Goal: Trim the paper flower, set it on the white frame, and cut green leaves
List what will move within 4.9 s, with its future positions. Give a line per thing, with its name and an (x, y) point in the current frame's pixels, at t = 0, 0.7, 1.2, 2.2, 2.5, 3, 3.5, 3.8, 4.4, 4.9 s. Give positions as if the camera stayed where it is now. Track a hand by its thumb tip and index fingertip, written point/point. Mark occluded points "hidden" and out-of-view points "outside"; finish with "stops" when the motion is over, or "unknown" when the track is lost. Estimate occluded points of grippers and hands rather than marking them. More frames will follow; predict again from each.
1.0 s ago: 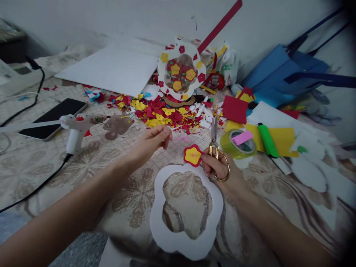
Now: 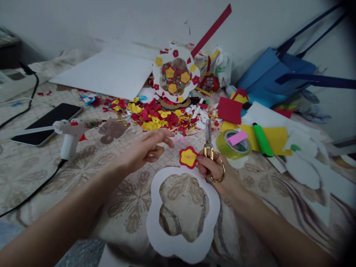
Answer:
red and yellow paper flower: (189, 157) (188, 159) (185, 158) (183, 162) (181, 165) (182, 163) (182, 167) (181, 169) (182, 157) (182, 155)
gold-handled scissors: (209, 152) (209, 153) (205, 153) (199, 156) (197, 157) (198, 156) (198, 156) (196, 157) (204, 152) (203, 154)
left hand: (169, 133)/(173, 138) (173, 141)/(170, 145) (181, 159)/(175, 162) (184, 164)/(179, 164) (182, 161)/(176, 167) (180, 162)/(173, 167) (178, 165)/(170, 169) (179, 166)/(169, 169) unknown
right hand: (197, 156)/(202, 164) (196, 158)/(202, 168) (194, 155)/(198, 168) (188, 164)/(193, 171) (187, 166)/(189, 171) (188, 162)/(194, 171) (187, 162)/(191, 169) (186, 163)/(189, 170) (191, 157)/(193, 162) (189, 160)/(191, 164)

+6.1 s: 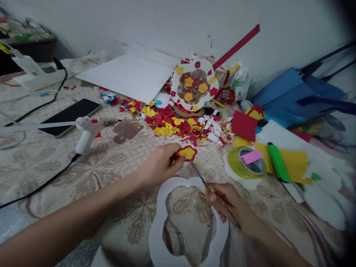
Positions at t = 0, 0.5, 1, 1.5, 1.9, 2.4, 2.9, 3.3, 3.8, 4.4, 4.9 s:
right hand: (207, 194)/(215, 209) (206, 193)/(215, 208) (205, 193)/(212, 207) (207, 194)/(212, 209) (205, 193)/(213, 210) (204, 193)/(212, 209) (204, 194)/(213, 209) (207, 194)/(213, 209) (207, 195)/(208, 210) stops

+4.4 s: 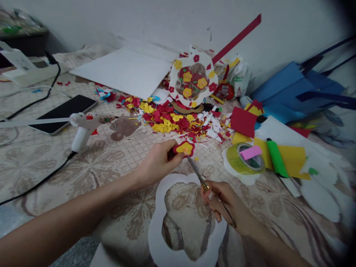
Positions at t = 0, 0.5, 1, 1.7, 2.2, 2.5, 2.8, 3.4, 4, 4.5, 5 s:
gold-handled scissors: (205, 186) (207, 185) (206, 184) (204, 183) (204, 185) (204, 185) (203, 186) (203, 185) (204, 185) (206, 182) (217, 176)
right hand: (202, 190)/(206, 205) (208, 188)/(208, 204) (205, 187)/(205, 204) (203, 185)/(203, 203) (202, 187)/(201, 206) (203, 185)/(202, 204) (201, 188)/(201, 206) (202, 186)/(202, 205) (203, 185)/(201, 205) (206, 182)/(203, 203) (207, 174)/(215, 188)

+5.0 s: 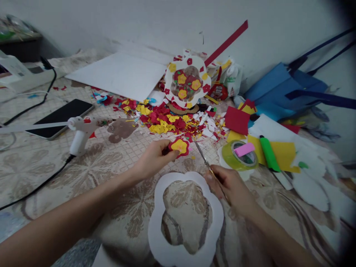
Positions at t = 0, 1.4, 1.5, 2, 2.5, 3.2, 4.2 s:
red and yellow paper flower: (179, 147) (189, 155) (189, 155) (187, 153) (192, 150) (195, 148) (199, 145)
gold-handled scissors: (211, 172) (220, 192) stops
left hand: (179, 152)/(172, 158) (169, 135)/(167, 144) (160, 122)/(159, 132) (171, 134)/(175, 140) (170, 139)/(166, 139) (164, 143)/(167, 143) (163, 145)/(169, 142)
right hand: (203, 171)/(210, 184) (194, 155)/(198, 163) (194, 155)/(198, 163) (192, 155)/(196, 162) (197, 152)/(201, 160) (200, 150)/(204, 158) (204, 148)/(208, 155)

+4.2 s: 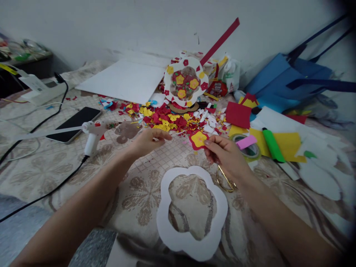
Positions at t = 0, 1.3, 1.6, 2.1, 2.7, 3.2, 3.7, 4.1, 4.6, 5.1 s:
red and yellow paper flower: (199, 139) (192, 145) (191, 146) (191, 146) (190, 147) (186, 151) (182, 147) (183, 148) stops
left hand: (166, 143)/(171, 139) (170, 137)/(161, 143) (168, 133)/(165, 143) (172, 137)/(166, 145) (171, 136)/(168, 147) (179, 145)/(178, 149) (177, 144)/(174, 150) (178, 146)/(176, 151) stops
right hand: (203, 142)/(208, 148) (196, 148)/(201, 154) (195, 148)/(200, 155) (195, 149)/(200, 155) (195, 149)/(200, 155) (191, 151)/(195, 158) (195, 154)/(192, 147) (196, 157)/(186, 150) (195, 158)/(182, 152) (198, 156)/(186, 150)

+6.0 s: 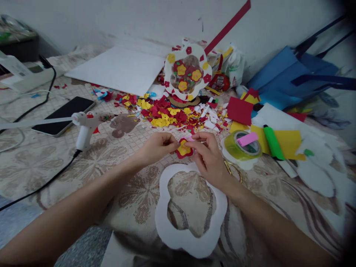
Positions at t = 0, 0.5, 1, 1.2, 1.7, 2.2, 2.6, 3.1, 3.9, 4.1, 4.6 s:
red and yellow paper flower: (185, 148) (185, 147) (187, 149) (187, 149) (187, 148) (185, 149) (186, 149) (182, 145) (186, 184) (182, 187) (181, 186)
left hand: (180, 145)/(177, 150) (180, 144)/(177, 149) (182, 148)/(180, 152) (182, 147)/(180, 152) (181, 146)/(179, 150) (184, 151)/(180, 152) (182, 147)/(181, 151) (176, 141)/(175, 147) (172, 138)/(170, 144) (176, 152)/(172, 153) (174, 169)/(174, 166)
right hand: (199, 153)/(185, 147) (200, 150)/(191, 144) (191, 149)/(193, 140) (190, 150)/(192, 141) (191, 150)/(192, 141) (191, 151)/(192, 143) (192, 149)/(192, 142) (191, 155)/(184, 153) (199, 196)/(189, 202) (194, 198)/(186, 203) (191, 196)/(184, 201)

